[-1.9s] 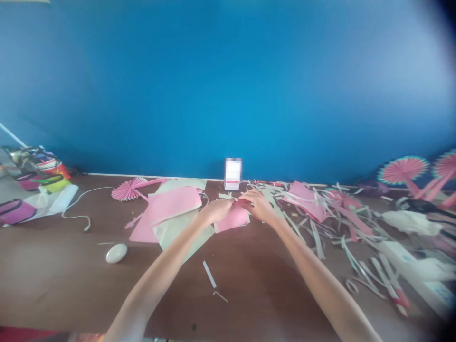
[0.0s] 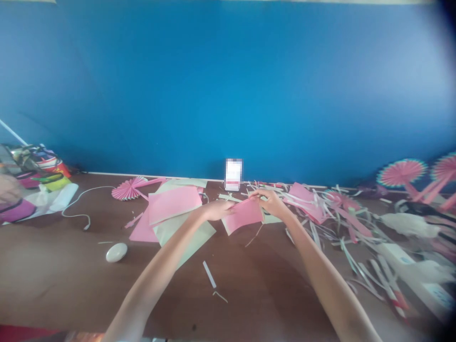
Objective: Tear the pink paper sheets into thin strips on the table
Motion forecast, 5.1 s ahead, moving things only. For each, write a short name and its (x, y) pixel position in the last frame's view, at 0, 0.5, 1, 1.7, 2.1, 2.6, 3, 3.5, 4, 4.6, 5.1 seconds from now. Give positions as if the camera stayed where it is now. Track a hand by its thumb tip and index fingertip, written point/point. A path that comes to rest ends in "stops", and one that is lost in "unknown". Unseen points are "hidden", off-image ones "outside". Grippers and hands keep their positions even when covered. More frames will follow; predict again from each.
pink paper sheet with pale green edges: (242, 215) (241, 215) (240, 218) (234, 221) (235, 220) (234, 226) (235, 224) (238, 223) (237, 224) (239, 229) (240, 227)
black-handled scissors: (252, 198) (251, 197) (246, 197) (245, 200) (244, 200) (244, 205) (245, 203) (247, 204) (246, 206) (245, 212) (242, 211)
left hand: (239, 210)/(235, 214) (240, 206)/(237, 210) (241, 201)/(241, 206) (242, 202)/(241, 209) (234, 207)/(236, 211) (237, 211)/(234, 219) (237, 210)/(235, 216) (233, 214)/(230, 220) (229, 220)/(231, 222) (240, 223)/(238, 219) (238, 217)/(233, 222)
right hand: (253, 197)/(250, 199) (252, 195)/(248, 198) (251, 195)/(245, 198) (246, 199)/(241, 201) (248, 199)/(243, 202) (244, 206)/(239, 208) (244, 204)/(239, 206) (246, 204)/(243, 208) (243, 206)/(242, 209) (243, 213)/(249, 220) (238, 213)/(243, 219)

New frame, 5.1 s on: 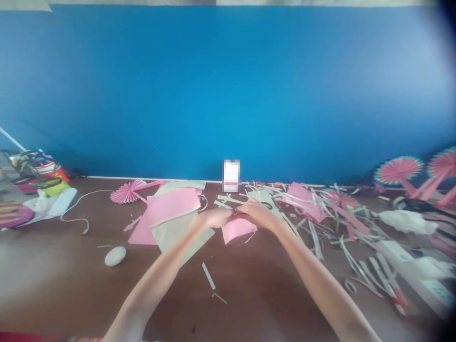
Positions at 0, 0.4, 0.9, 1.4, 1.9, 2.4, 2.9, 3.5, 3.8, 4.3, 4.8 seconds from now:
black-handled scissors: (240, 212) (241, 213) (245, 209) (251, 205) (255, 205) (254, 206) (242, 214) (248, 209) stops
left hand: (237, 218)/(231, 223) (234, 223)/(230, 224) (235, 217)/(230, 225) (237, 216)/(228, 220) (233, 217)/(230, 224) (228, 218)/(225, 225) (238, 219)/(233, 227) (228, 219)/(221, 225) (228, 222)/(226, 222) (232, 217)/(226, 223) (235, 219)/(227, 223)
right hand: (236, 214)/(241, 220) (239, 215)/(243, 221) (243, 209)/(243, 215) (247, 206)/(254, 213) (252, 206)/(250, 210) (251, 208)/(249, 209) (237, 216)/(241, 221) (245, 208)/(249, 216) (244, 211)/(249, 218) (243, 211)/(247, 216) (247, 209)/(244, 211)

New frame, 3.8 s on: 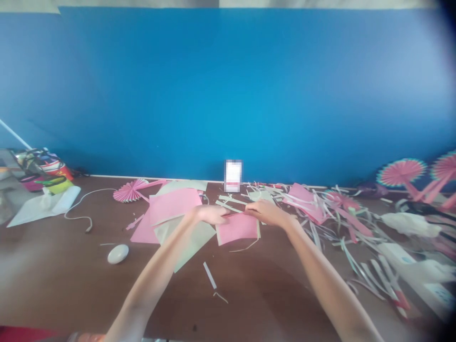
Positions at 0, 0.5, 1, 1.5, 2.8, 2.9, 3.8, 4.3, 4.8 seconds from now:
left hand: (230, 222)/(228, 222) (234, 217)/(228, 223) (237, 219)/(228, 223) (227, 225)/(240, 215) (242, 214)/(244, 212) (239, 215)/(241, 215) (242, 213)/(248, 208) (245, 208)/(249, 209) (246, 207)/(248, 212)
right hand: (245, 211)/(250, 218) (244, 212)/(248, 216) (248, 209)/(245, 211) (254, 208)/(244, 208) (248, 206)/(241, 206) (248, 206)/(241, 206) (255, 206)/(244, 208) (251, 205)/(243, 206) (250, 205)/(246, 206)

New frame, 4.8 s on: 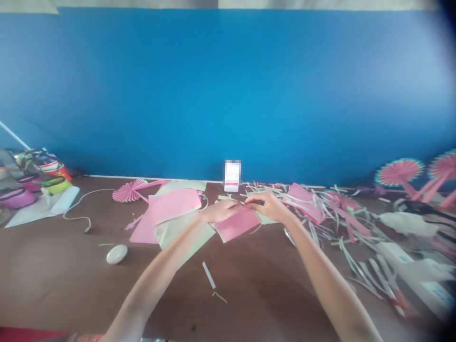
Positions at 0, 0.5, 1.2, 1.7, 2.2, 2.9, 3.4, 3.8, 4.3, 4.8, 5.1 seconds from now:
pink paper sheet with pale green edges: (237, 223) (237, 225) (230, 229) (230, 229) (231, 227) (228, 224) (235, 209) (236, 208) (232, 201) stops
black-handled scissors: (251, 202) (247, 204) (252, 206) (249, 207) (248, 209) (264, 207) stops
left hand: (245, 207)/(247, 211) (244, 208)/(245, 212) (249, 210)/(242, 218) (248, 211)/(241, 219) (245, 212)/(246, 217) (234, 215)/(229, 214) (229, 206)/(231, 202) (229, 205)/(233, 202) (232, 205)/(235, 201) (230, 205)/(234, 204) (232, 206)/(236, 206)
right hand: (249, 205)/(245, 206) (246, 207)/(244, 207) (250, 212)/(246, 211) (246, 214)/(247, 214) (245, 213)/(245, 216) (239, 211)/(238, 212) (246, 206)/(243, 206) (247, 207)/(239, 205) (249, 207)/(241, 204) (243, 207)/(240, 207) (242, 207)/(237, 203)

